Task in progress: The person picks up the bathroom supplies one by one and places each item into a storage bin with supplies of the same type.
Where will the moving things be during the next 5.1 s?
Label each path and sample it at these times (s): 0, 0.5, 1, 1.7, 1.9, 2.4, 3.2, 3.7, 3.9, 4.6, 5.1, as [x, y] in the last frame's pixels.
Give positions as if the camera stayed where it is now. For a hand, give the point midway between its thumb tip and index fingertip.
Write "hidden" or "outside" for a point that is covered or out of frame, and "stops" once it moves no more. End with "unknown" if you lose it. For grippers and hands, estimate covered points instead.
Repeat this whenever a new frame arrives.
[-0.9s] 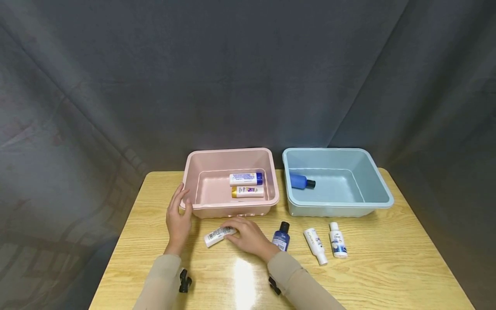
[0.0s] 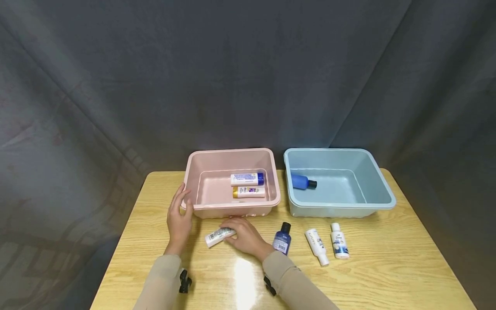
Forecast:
white tube with dark printed label: [221, 235] [221, 234] [220, 235] [220, 236] [220, 237] [220, 238] [217, 238] [220, 236] [221, 234] [221, 227] [220, 219]
right hand: [223, 235] [222, 236] [221, 237] [221, 240] [221, 240] [220, 241] [218, 242] [221, 240] [221, 238] [223, 232] [222, 224]

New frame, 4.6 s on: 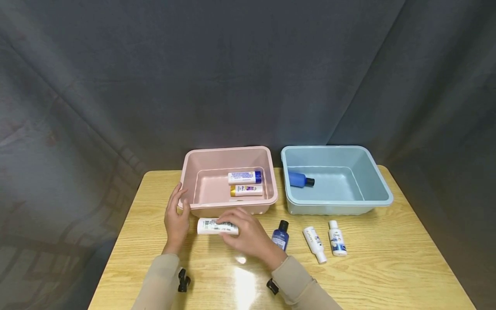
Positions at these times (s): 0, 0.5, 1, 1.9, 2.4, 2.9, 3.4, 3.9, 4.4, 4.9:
white tube with dark printed label: [218, 226] [217, 218] [218, 210] [218, 196] [217, 191] [215, 189] [213, 191] [214, 194] [214, 195] hidden
right hand: [219, 232] [218, 223] [220, 213] [219, 198] [218, 194] stops

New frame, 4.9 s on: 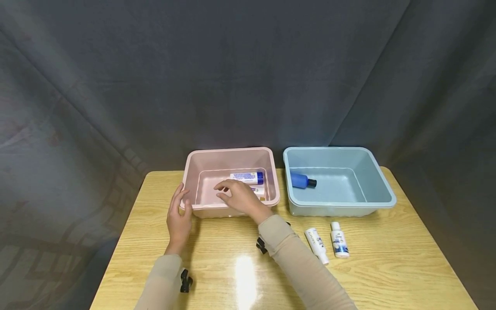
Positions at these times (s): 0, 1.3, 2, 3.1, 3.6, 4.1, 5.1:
left hand: [189, 197] [188, 196] [186, 193] [220, 182] [251, 182] [270, 184] [305, 189]
right hand: [217, 193] [229, 199] [247, 210] [292, 228] [305, 233] [327, 230] [339, 232]

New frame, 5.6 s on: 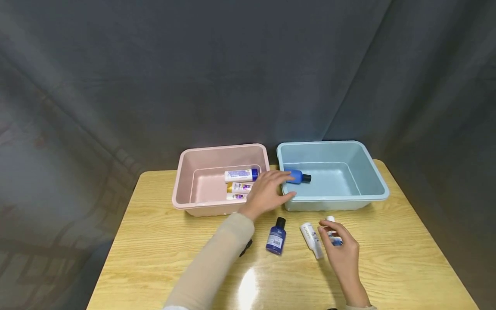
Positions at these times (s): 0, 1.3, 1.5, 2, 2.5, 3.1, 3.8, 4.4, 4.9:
dark blue labeled bottle with black cap: [277, 236] [277, 236] [277, 236] [276, 236] [280, 236] [290, 236] [304, 229] [316, 207] [314, 192]
right hand: [324, 229] [284, 231] [283, 232] [279, 235] [283, 235] [294, 235] [308, 229] [319, 207] [316, 192]

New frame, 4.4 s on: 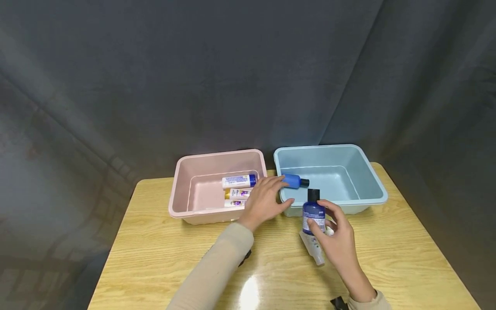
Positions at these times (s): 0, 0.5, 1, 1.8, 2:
dark blue labeled bottle with black cap: [314, 213] [312, 197] [312, 186] [316, 174] [317, 175]
right hand: [317, 212] [314, 196] [313, 185] [319, 173] [318, 173]

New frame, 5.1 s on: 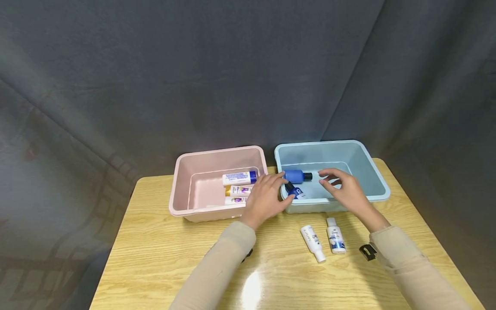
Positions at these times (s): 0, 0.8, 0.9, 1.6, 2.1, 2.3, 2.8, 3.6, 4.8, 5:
slim white bottle with white cap: [313, 243] [313, 243] [313, 243] [313, 243] [313, 243] [313, 243] [313, 243] [312, 241] [320, 237] [323, 237]
right hand: [324, 178] [336, 190] [337, 192] [340, 211] [329, 221] [320, 226] [315, 231] [311, 236] [318, 232] [321, 232]

